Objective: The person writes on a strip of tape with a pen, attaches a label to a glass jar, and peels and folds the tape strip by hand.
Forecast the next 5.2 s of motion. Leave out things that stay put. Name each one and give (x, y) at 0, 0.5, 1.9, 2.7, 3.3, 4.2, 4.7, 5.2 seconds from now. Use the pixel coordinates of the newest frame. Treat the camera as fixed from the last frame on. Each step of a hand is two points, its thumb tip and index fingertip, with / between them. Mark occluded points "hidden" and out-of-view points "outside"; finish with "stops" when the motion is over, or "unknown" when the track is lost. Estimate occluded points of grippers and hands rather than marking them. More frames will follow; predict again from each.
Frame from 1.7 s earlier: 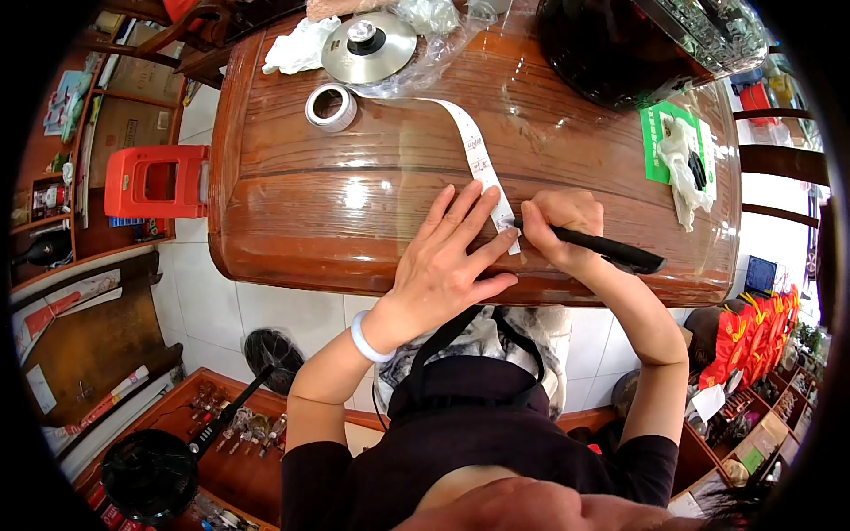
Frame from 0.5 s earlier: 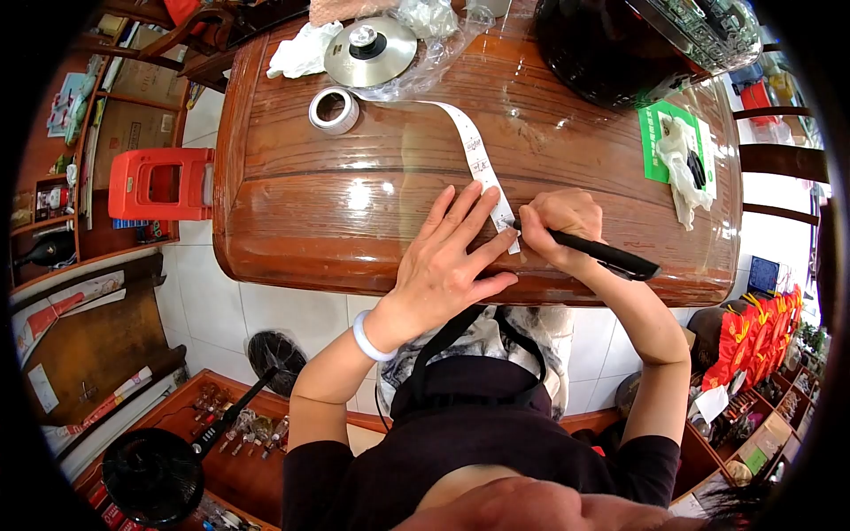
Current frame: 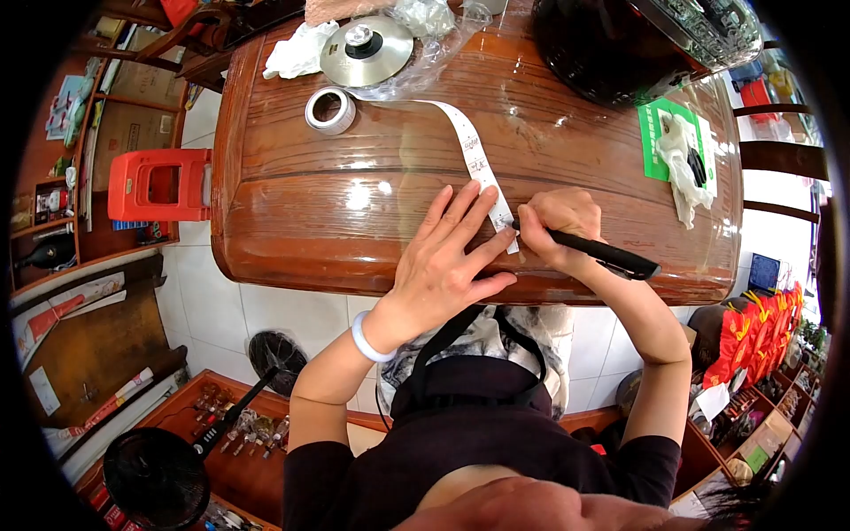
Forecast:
right hand: (514, 213)/(543, 232) (518, 212)/(543, 233) (522, 205)/(550, 225) (519, 202)/(549, 223) (525, 201)/(558, 225) stops

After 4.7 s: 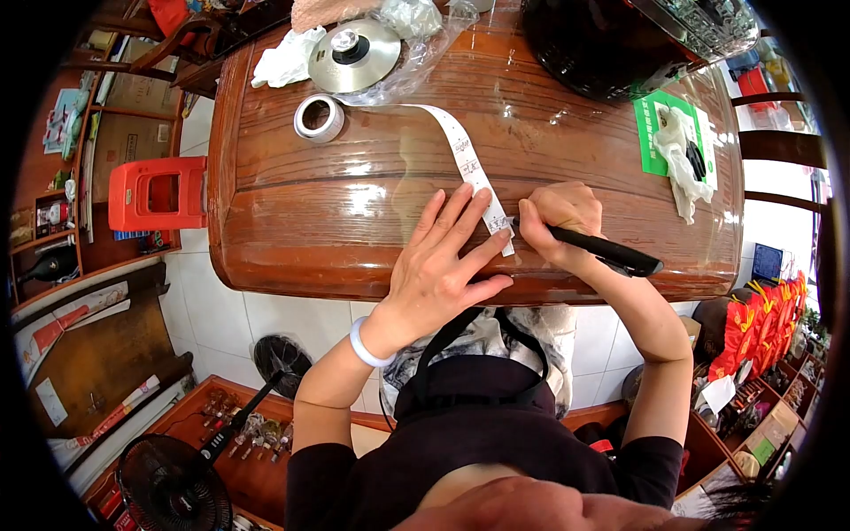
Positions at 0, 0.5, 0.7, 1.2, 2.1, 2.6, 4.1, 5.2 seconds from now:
black pen: (587, 243) (589, 242) (589, 241) (590, 240) (600, 196) (454, 150) (291, 177) (291, 177)
white label tape strip: (470, 165) (469, 164) (469, 164) (469, 164) (472, 172) (461, 189) (475, 204) (469, 192)
right hand: (520, 203)/(547, 224) (521, 204)/(549, 225) (523, 201)/(553, 224) (518, 205)/(550, 226) (555, 151)/(558, 134) (433, 98)/(402, 42) (528, 239)/(536, 219) (517, 225)/(527, 212)

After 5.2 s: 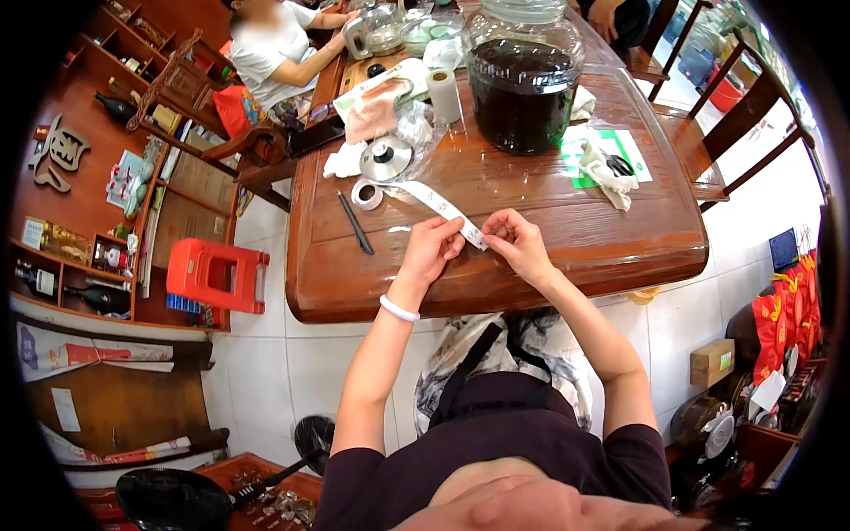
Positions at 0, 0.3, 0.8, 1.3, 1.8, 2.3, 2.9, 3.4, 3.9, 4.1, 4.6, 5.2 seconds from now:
small white handwritten label: hidden hidden hidden hidden hidden (521, 188) (569, 113) (601, 60) (579, 61) (562, 57) stops
left hand: (459, 219)/(463, 224) (460, 221)/(464, 224) (463, 226)/(466, 229) (463, 225)/(465, 230) (463, 228)/(465, 232) (449, 225)/(448, 231) (421, 229)/(405, 210) (482, 131)/(445, 99) (514, 18)/(460, 4) (514, 23)/(469, 8) (513, 26)/(470, 12) (524, 33)/(476, 14)
right hand: (486, 237)/(489, 227) (482, 237)/(482, 228) (475, 237)/(471, 228) (478, 239)/(477, 231) (476, 238)/(477, 234) (532, 185)/(533, 183) (589, 46)/(586, 51) (607, 60)/(603, 65) (589, 53)/(592, 54) (569, 43)/(573, 45) (567, 46)/(574, 49) (573, 50)/(575, 53)

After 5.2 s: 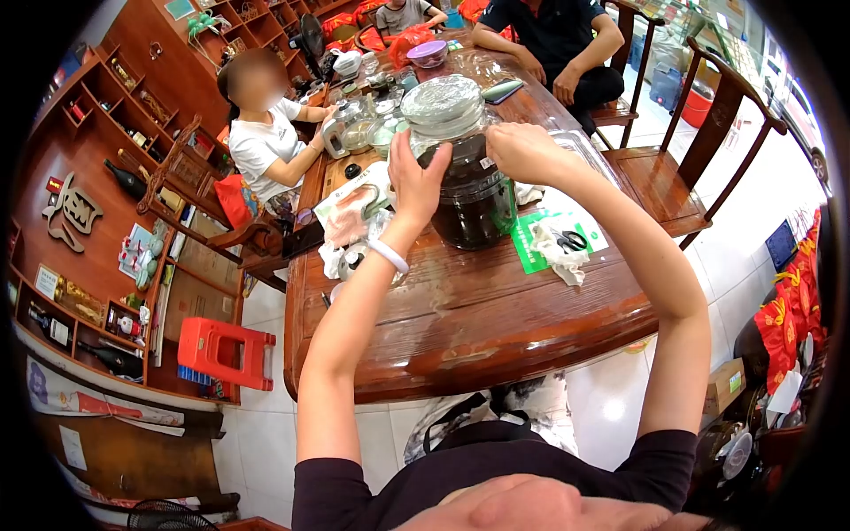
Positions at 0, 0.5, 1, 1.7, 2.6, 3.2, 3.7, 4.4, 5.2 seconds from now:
left hand: (448, 146)/(410, 131) (459, 156)/(408, 133) (460, 159)/(410, 133) (467, 164)/(410, 133) stops
right hand: (495, 150)/(500, 151) (486, 149)/(495, 150) (486, 149)/(495, 150) (489, 150)/(491, 148) (486, 151)/(495, 154) (498, 152)/(511, 155) (488, 149)/(500, 164) (492, 164)/(492, 169) (489, 161)/(491, 167)

